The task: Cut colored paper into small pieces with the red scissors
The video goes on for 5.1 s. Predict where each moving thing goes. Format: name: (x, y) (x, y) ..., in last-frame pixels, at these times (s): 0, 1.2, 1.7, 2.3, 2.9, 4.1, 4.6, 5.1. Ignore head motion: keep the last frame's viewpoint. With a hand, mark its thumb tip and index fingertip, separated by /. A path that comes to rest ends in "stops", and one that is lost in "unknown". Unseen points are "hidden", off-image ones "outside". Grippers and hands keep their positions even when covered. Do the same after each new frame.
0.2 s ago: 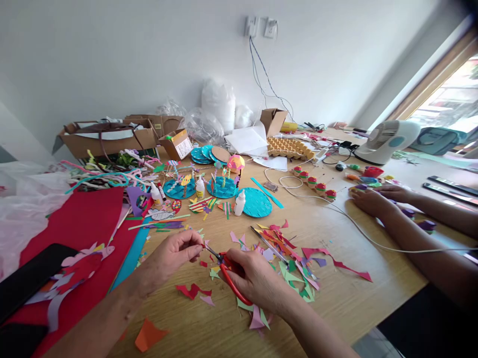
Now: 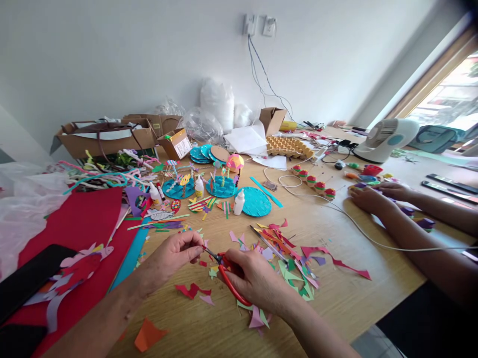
red-handled scissors: (226, 271) (255, 277) (256, 272) (263, 265) (253, 271) (218, 228) (211, 260) (210, 264)
tiny red paper piece: (204, 246) (171, 251) hidden hidden hidden hidden hidden hidden
small red paper piece: hidden hidden hidden hidden (204, 259) (203, 233) (195, 226) (197, 230)
left hand: (205, 248)/(205, 251) (171, 252)/(169, 257) (137, 265)/(135, 276) (185, 278)/(193, 275) (200, 262)/(204, 266) (204, 232)/(201, 239) (196, 227)/(195, 235) (198, 231)/(197, 237)
right hand: (222, 269)/(232, 277) (247, 268)/(255, 284) (247, 265)/(255, 278) (252, 258)/(259, 273) (242, 265)/(251, 279) (208, 234)/(212, 230) (205, 256)/(211, 267) (206, 258)/(210, 269)

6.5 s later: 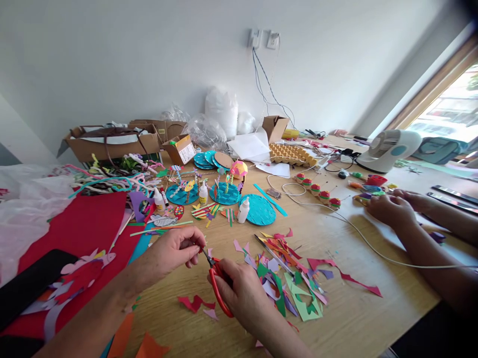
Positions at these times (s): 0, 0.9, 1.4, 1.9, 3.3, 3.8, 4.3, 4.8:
red-handled scissors: (216, 277) (221, 263) (214, 249) (215, 254) (220, 251) (213, 254) (223, 247) (221, 250)
small red paper piece: (202, 248) (188, 256) (197, 257) (198, 264) (203, 259) (207, 261) (208, 253) (206, 251)
left hand: (200, 251)/(205, 249) (190, 254)/(189, 253) (192, 258)/(200, 258) (164, 256)/(168, 256) (201, 261)/(200, 271) (204, 261)/(206, 269) (205, 256)/(205, 266) (204, 253)/(203, 262)
right hand: (214, 276)/(220, 285) (203, 276)/(214, 270) (194, 259)/(206, 253) (198, 267)/(207, 258) (201, 260)/(212, 254) (207, 262)/(212, 261) (205, 254)/(215, 247) (205, 256)/(215, 253)

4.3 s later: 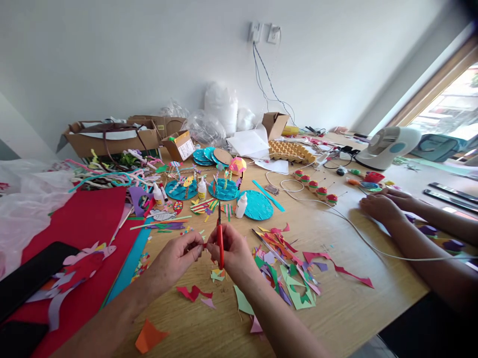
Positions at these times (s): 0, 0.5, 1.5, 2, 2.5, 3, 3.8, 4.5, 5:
red-handled scissors: (220, 239) (218, 242) (209, 272) (202, 282) (199, 289) (197, 254) (204, 248) (199, 247) (211, 240)
small red paper piece: (205, 245) (203, 243) (193, 243) (185, 256) hidden hidden (192, 256) (195, 249) (197, 244)
left hand: (203, 248)/(202, 257) (202, 245)/(201, 253) (193, 242)/(193, 248) (187, 255)/(185, 263) (180, 266)/(175, 274) (187, 264)/(187, 269) (192, 257)/(190, 264) (191, 255)/(195, 260) (193, 247)/(192, 257)
right hand: (202, 245)/(213, 239) (203, 247)/(212, 245) (209, 269)/(215, 276) (203, 280)/(208, 288) (198, 287)/(204, 298) (192, 266)/(195, 262) (193, 260)/(199, 254) (196, 255)/(199, 253) (193, 249)/(204, 243)

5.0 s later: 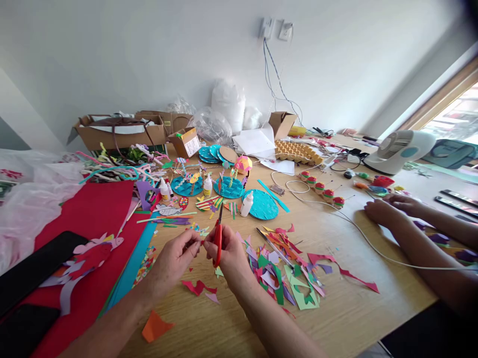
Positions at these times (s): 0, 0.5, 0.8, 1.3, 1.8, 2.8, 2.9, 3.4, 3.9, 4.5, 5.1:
red-handled scissors: (218, 237) (221, 239) (231, 271) (233, 279) (242, 281) (251, 272) (251, 272) (248, 273) stops
small red paper piece: (204, 240) (206, 244) (209, 238) (222, 242) (233, 244) (192, 267) hidden hidden hidden hidden hidden
left hand: (200, 243)/(199, 252) (205, 245)/(204, 255) (209, 239)/(209, 248) (224, 242)/(222, 249) (238, 246)/(232, 252) (190, 263)/(189, 272) (189, 265)/(188, 272) stops
right hand: (201, 244)/(211, 239) (205, 245)/(214, 241) (223, 267)/(230, 277) (228, 273)/(235, 286) (236, 272)/(244, 288) (240, 262)/(243, 277) (240, 262)/(243, 278) (237, 264)/(242, 280) stops

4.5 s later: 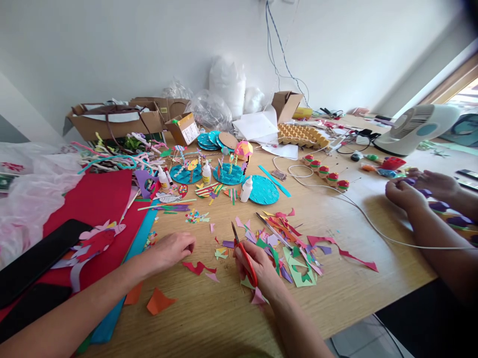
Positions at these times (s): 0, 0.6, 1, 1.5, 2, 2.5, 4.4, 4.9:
red-handled scissors: (243, 255) (243, 255) (243, 254) (243, 253) (244, 255) (244, 254) (253, 251) (250, 248)
left hand: (187, 250)/(190, 255) (187, 250)/(190, 257) (159, 233)/(161, 241) (155, 239)/(159, 245) (189, 251)/(191, 256) (162, 241)/(162, 250) unknown

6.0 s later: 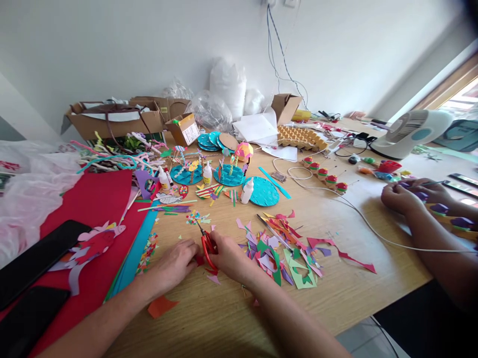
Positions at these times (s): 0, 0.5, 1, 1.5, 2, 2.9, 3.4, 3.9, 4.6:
red-handled scissors: (207, 246) (222, 232) (225, 237) (219, 245) (220, 245) (218, 249) (217, 265) (221, 281) (214, 229)
wavy red paper scrap: (201, 260) (211, 239) (204, 219) (203, 213) (208, 215) (208, 223) (200, 245) (201, 270) (201, 270)
red paper snippet: hidden hidden hidden hidden hidden hidden hidden (203, 248) (201, 236)
left hand: (196, 259)/(202, 259) (212, 241)/(214, 240) (208, 223)/(206, 225) (206, 216)/(202, 224) (209, 220)/(207, 229) (210, 226)/(210, 233) (205, 235)/(205, 240) (205, 244)/(201, 250) (202, 237)/(199, 241)
right hand: (205, 257)/(207, 250) (212, 241)/(217, 236) (217, 237)/(222, 240) (212, 243)/(222, 249) (213, 241)/(220, 250) (212, 245)/(217, 254) (211, 260)/(218, 271) (220, 278)/(228, 286) (204, 238)/(209, 233)

